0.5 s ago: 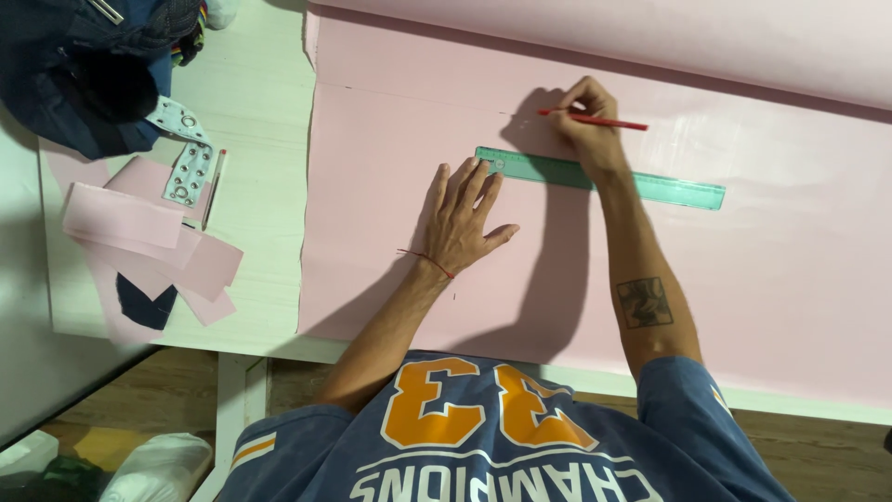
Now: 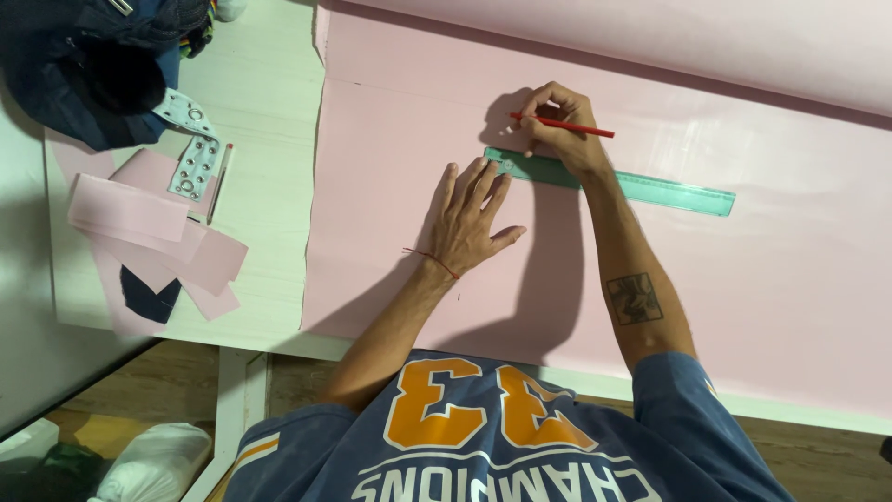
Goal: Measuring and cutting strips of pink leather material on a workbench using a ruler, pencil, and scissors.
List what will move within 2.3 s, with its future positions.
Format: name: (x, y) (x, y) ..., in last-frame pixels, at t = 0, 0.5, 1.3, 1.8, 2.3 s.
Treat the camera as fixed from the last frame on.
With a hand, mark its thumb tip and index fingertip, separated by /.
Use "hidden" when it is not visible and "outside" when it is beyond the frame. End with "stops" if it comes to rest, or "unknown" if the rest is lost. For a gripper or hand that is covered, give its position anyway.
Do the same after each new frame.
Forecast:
red pencil: (563, 124) (607, 115) (566, 122) (564, 123) (542, 152)
right hand: (522, 123)/(528, 114) (568, 100)/(576, 99) (525, 123)/(533, 113) (523, 127)/(531, 116) (494, 154)/(506, 148)

